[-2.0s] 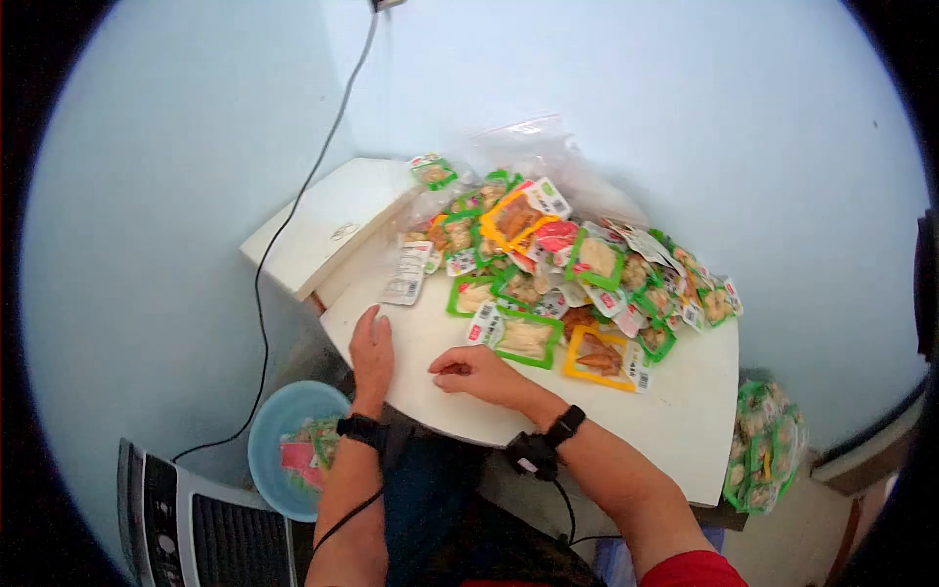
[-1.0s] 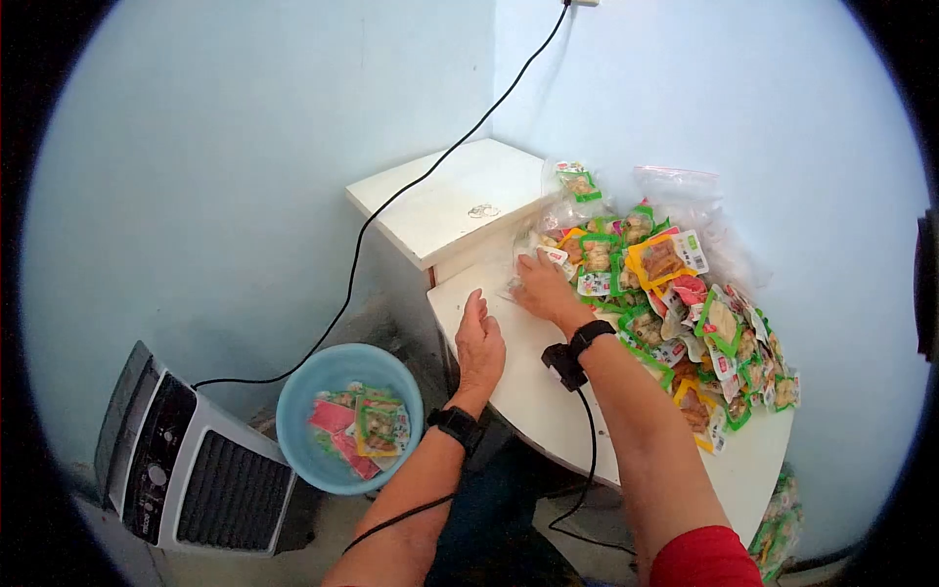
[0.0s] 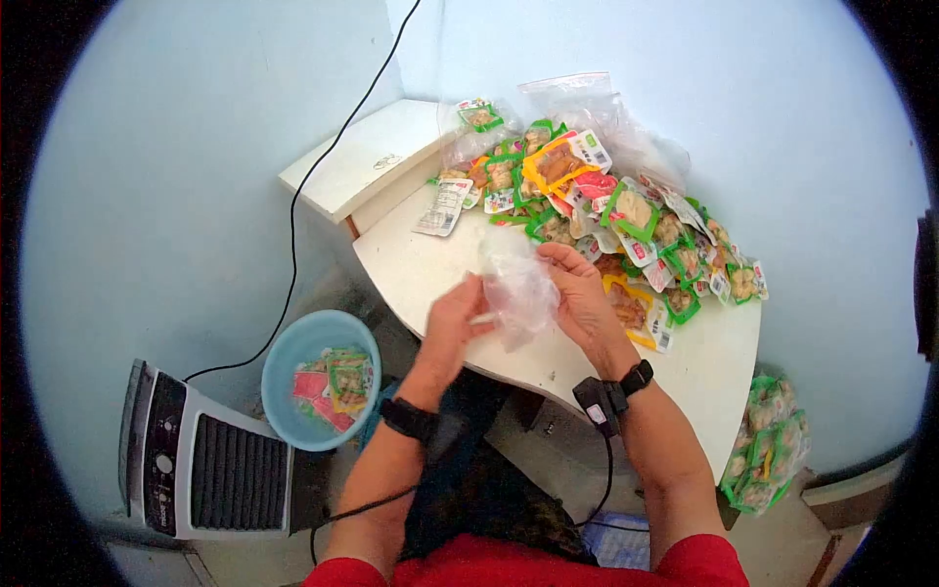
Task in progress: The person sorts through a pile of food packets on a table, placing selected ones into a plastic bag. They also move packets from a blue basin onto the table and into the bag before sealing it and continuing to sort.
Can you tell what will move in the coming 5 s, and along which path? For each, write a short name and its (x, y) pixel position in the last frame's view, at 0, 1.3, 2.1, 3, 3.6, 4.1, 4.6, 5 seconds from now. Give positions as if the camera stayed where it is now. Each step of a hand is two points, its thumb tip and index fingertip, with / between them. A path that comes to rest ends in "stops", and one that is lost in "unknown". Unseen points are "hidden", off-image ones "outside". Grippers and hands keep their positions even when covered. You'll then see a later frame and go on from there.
clear zip bag: (518, 288) (506, 325) (450, 299) (450, 301) (436, 270) stops
left hand: (472, 279)/(494, 280) (468, 324)/(487, 320) (374, 285)/(381, 288) (362, 293)/(369, 292) (495, 287)/(488, 282) (487, 300)/(490, 277) (486, 299)/(486, 271) (492, 291)/(495, 267)
right hand: (542, 265)/(539, 251) (547, 261)/(538, 250) (545, 277)/(547, 286) (559, 249)/(552, 253) (521, 283)/(513, 283) (515, 302)/(503, 289) (509, 313)/(506, 296) (507, 315)/(502, 304)

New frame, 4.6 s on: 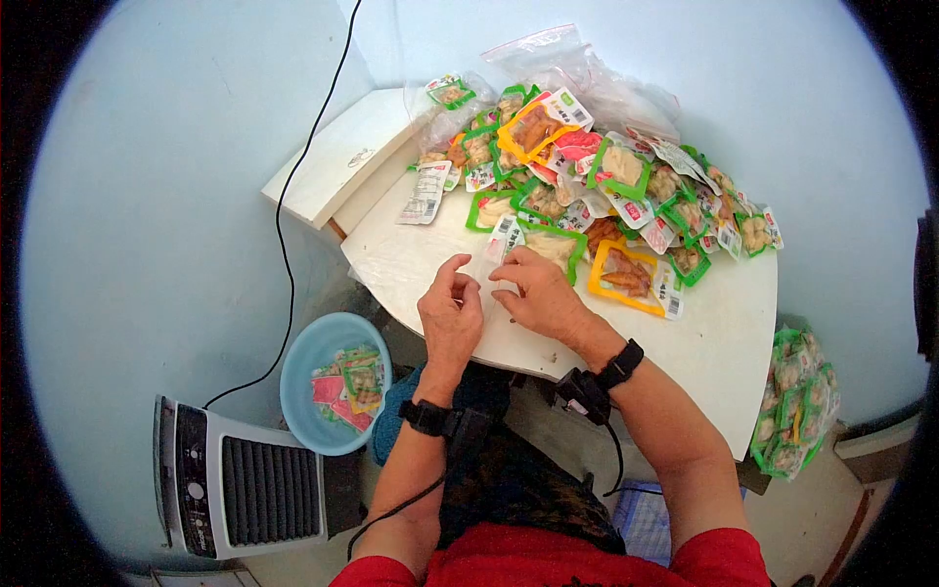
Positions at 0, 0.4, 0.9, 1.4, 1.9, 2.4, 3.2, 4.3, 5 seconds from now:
clear zip bag: (415, 264) (415, 262) (413, 258) (415, 254) (423, 247) (418, 259) (404, 252) (397, 255) (400, 260)
green packet of round snacks: (550, 204) (550, 204) (550, 204) (550, 204) (550, 204) (550, 204) (550, 204) hidden (512, 255)
left hand: (472, 286)/(468, 256) (476, 277)/(474, 252) (475, 303)/(478, 282) (471, 314)/(465, 275) (462, 305)/(458, 249) (464, 297)/(451, 254) (449, 301)/(426, 255) stops
right hand: (499, 297)/(493, 280) (495, 300)/(487, 290) (507, 298)/(476, 269) (501, 298)/(469, 261) (501, 293)/(494, 286) (499, 283)/(498, 278) (535, 233)/(532, 225) (532, 211)/(536, 207) (523, 213)/(519, 213)

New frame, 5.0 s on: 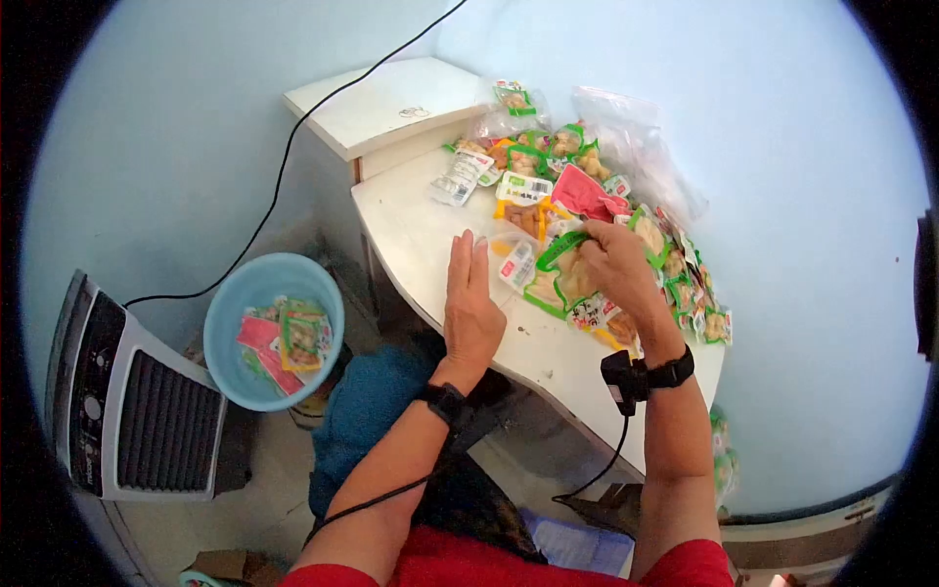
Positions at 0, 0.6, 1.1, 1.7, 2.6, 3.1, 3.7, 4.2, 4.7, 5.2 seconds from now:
clear zip bag: (445, 232) (444, 232) (441, 232) (447, 230) (442, 241) (439, 243) (438, 246) stops
green packet of round snacks: (572, 273) (556, 304) (559, 297) (471, 242) (426, 252) stops
green packet of pale strips: (536, 283) (536, 283) (536, 283) (536, 283) (536, 283) (541, 283) (564, 309) (565, 324) (571, 320) (570, 347)
left hand: (473, 293)/(480, 241) (478, 293)/(485, 246) (485, 293)/(490, 245) (491, 302)/(504, 251) (506, 288)/(503, 252) (506, 287)/(499, 252) (500, 284)/(497, 249) (498, 287)/(498, 249) (493, 291)/(499, 253) (485, 294)/(500, 249)
right hand: (588, 242)/(578, 239) (570, 328)/(587, 304) (578, 305)/(582, 301) (502, 263)/(493, 249) (466, 272)/(459, 260) (553, 278)/(561, 256) (576, 312)/(590, 307) (587, 315)/(590, 313) (592, 329)/(595, 305) (577, 346)/(585, 308)

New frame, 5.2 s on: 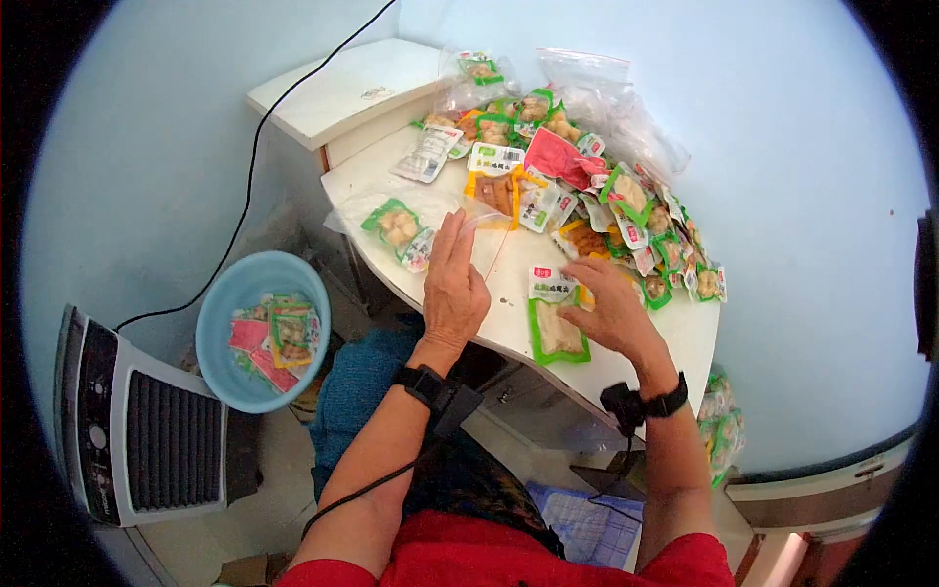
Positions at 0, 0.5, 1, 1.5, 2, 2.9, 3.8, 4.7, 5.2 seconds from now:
clear zip bag: (409, 229) (407, 221) (406, 220) (411, 214) (412, 207) (414, 214) stops
green packet of pale strips: (556, 316) (556, 318) (523, 268) (463, 222) (419, 191) (398, 187) stops
orange snack packet: (493, 183) (493, 183) (493, 183) (493, 183) (493, 183) (488, 184) (565, 243) (460, 223) (429, 206)
left hand: (462, 269)/(471, 220) (460, 274)/(472, 222) (469, 273)/(475, 220) (480, 268)/(480, 222) (480, 262)/(479, 219) (462, 278)/(480, 224) (472, 274)/(477, 228) (497, 269)/(484, 225) (498, 273)/(485, 227)
right hand: (563, 313)/(568, 273) (571, 287)/(585, 279) (562, 266)/(553, 255) (496, 250)/(487, 224) (467, 220)/(458, 207) (499, 174)/(499, 151) (595, 258)/(589, 237) (488, 254)/(477, 234) (460, 240)/(465, 216)

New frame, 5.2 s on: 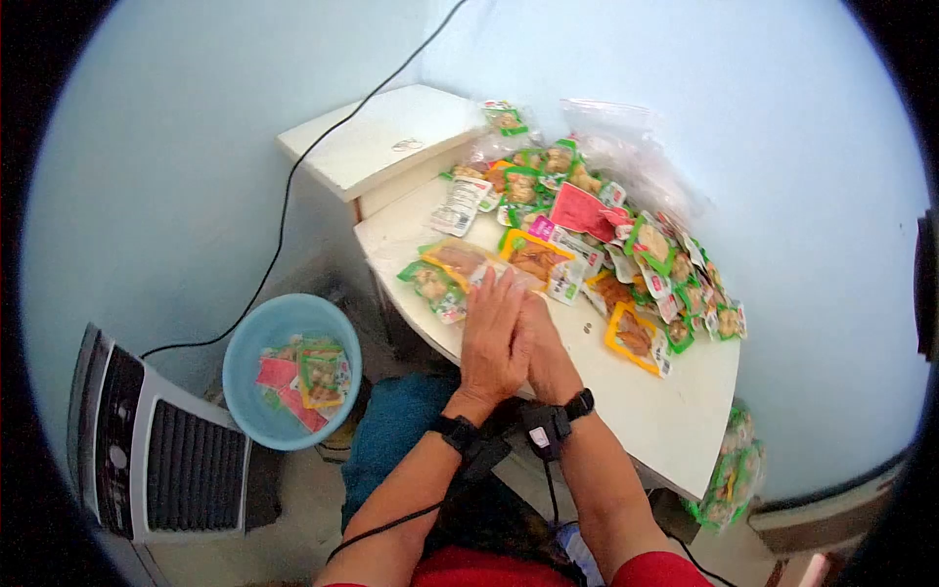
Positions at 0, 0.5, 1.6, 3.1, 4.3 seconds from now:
clear zip bag: (455, 274) (463, 281) (477, 280) (463, 281) hidden
green packet of round snacks: hidden (704, 302) (706, 307) (668, 342) (620, 364)
right hand: (494, 294)/(499, 272) (529, 317)/(523, 306) (695, 301)/(690, 296) (684, 361)/(685, 339) (629, 403)/(638, 369)

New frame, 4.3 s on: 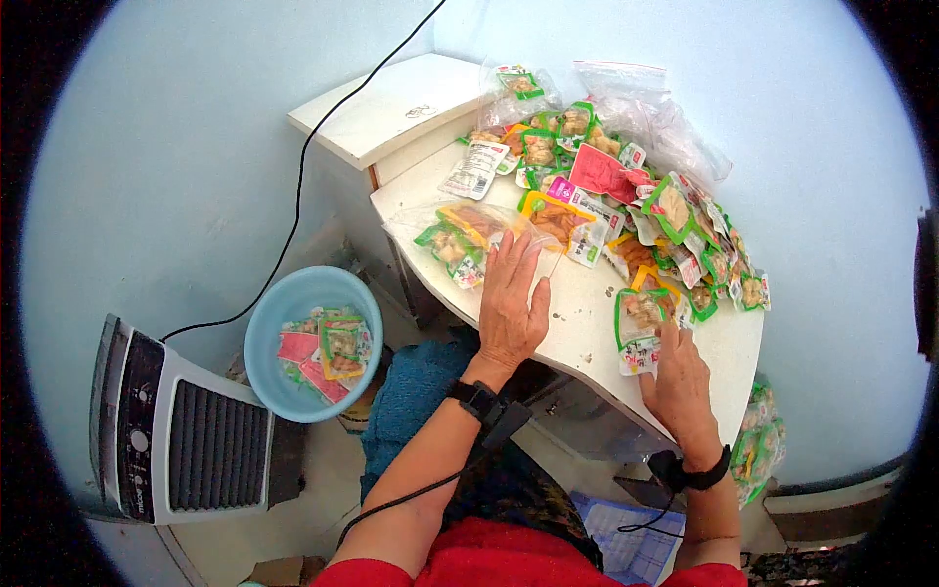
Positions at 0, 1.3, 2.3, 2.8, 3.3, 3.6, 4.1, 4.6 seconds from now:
clear zip bag: hidden (471, 242) (461, 243) (464, 248) (479, 259) (476, 259) (418, 365) (381, 463)
green packet of round snacks: (643, 329) (557, 281) (455, 243) (454, 240) (454, 240) (454, 240) (401, 399) (378, 491)
right hand: (652, 370)/(662, 335) (565, 314)/(562, 283) (506, 267)/(495, 268) (518, 300)/(518, 301) (566, 296)/(551, 262) (560, 281)/(556, 268) (548, 311)/(557, 306) (459, 400)/(455, 402)

